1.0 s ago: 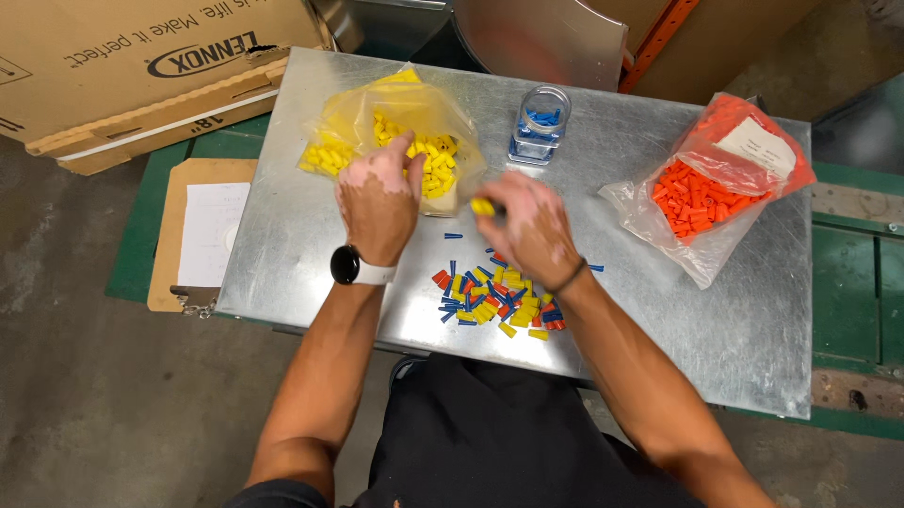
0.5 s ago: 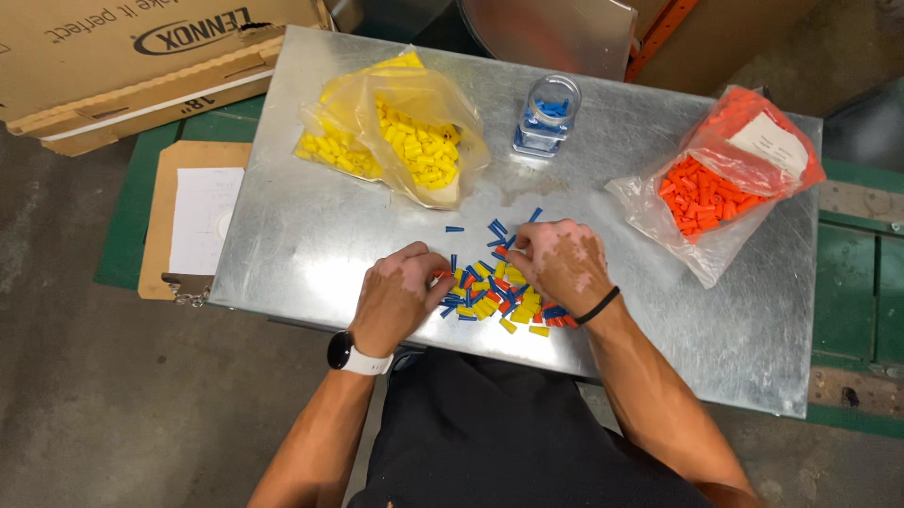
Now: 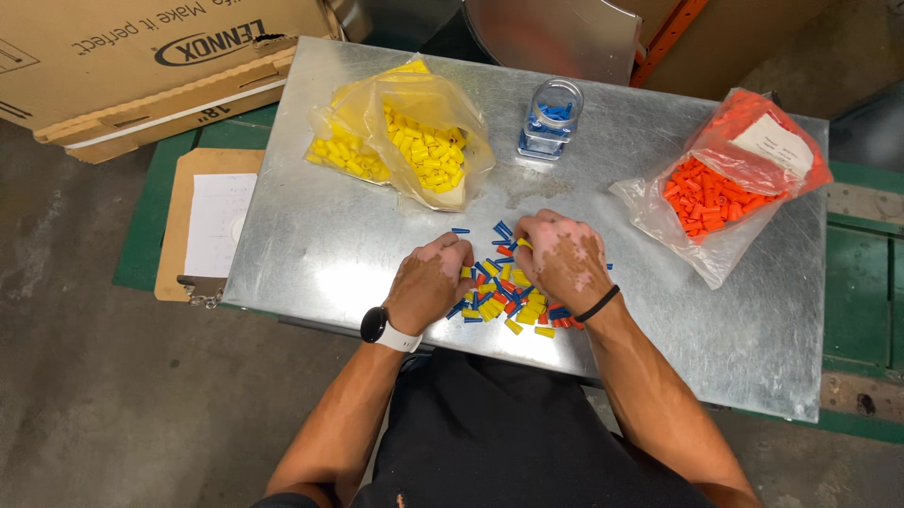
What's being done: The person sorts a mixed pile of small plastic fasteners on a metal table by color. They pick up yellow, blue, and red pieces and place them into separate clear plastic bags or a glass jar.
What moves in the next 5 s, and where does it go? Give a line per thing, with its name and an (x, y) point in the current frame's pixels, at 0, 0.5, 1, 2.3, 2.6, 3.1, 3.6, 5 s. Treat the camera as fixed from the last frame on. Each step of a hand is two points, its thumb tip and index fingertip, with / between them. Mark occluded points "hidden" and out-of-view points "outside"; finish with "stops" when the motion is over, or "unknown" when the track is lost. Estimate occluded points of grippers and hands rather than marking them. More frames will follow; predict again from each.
left hand: (468, 281)/(470, 262) (463, 209)/(466, 205) (491, 256)/(495, 254) (476, 254)/(473, 254) (485, 290)/(480, 283) (497, 277)/(499, 264) (452, 225)/(453, 220) (414, 177)/(411, 177)
right hand: (520, 249)/(522, 244) (499, 188)/(501, 185) (520, 278)/(523, 259) (503, 247)/(520, 246) (506, 264)/(510, 254) (520, 261)/(524, 255) (470, 179)/(468, 174) (490, 311)/(489, 307)

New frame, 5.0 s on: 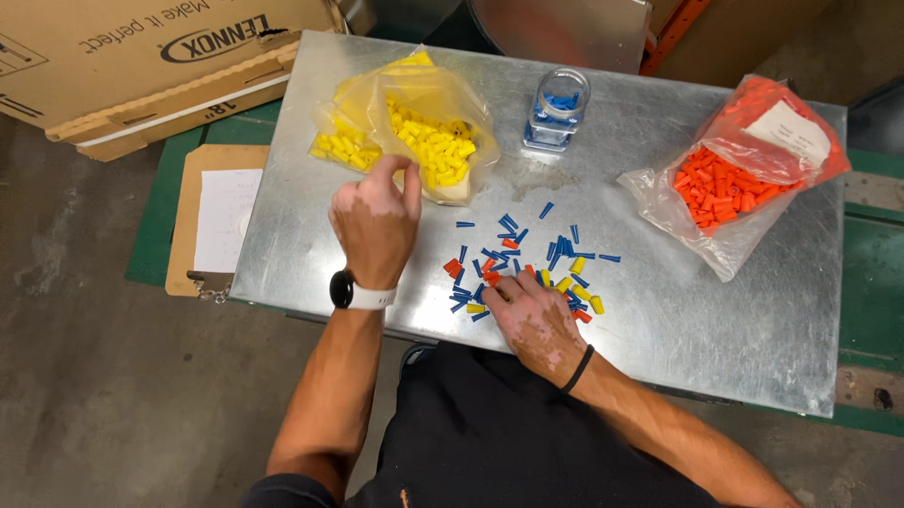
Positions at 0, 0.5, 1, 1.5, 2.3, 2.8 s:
left hand: (415, 170)/(411, 170) (464, 305)/(464, 305) (476, 310)/(472, 306) (432, 147)/(421, 145) (473, 239)/(471, 231) (539, 295)/(530, 294)
right hand: (494, 304)/(493, 300) (490, 297)/(487, 298) (466, 205)/(463, 192) (504, 269)/(514, 264) (528, 222)/(540, 223) (543, 276)/(539, 265)

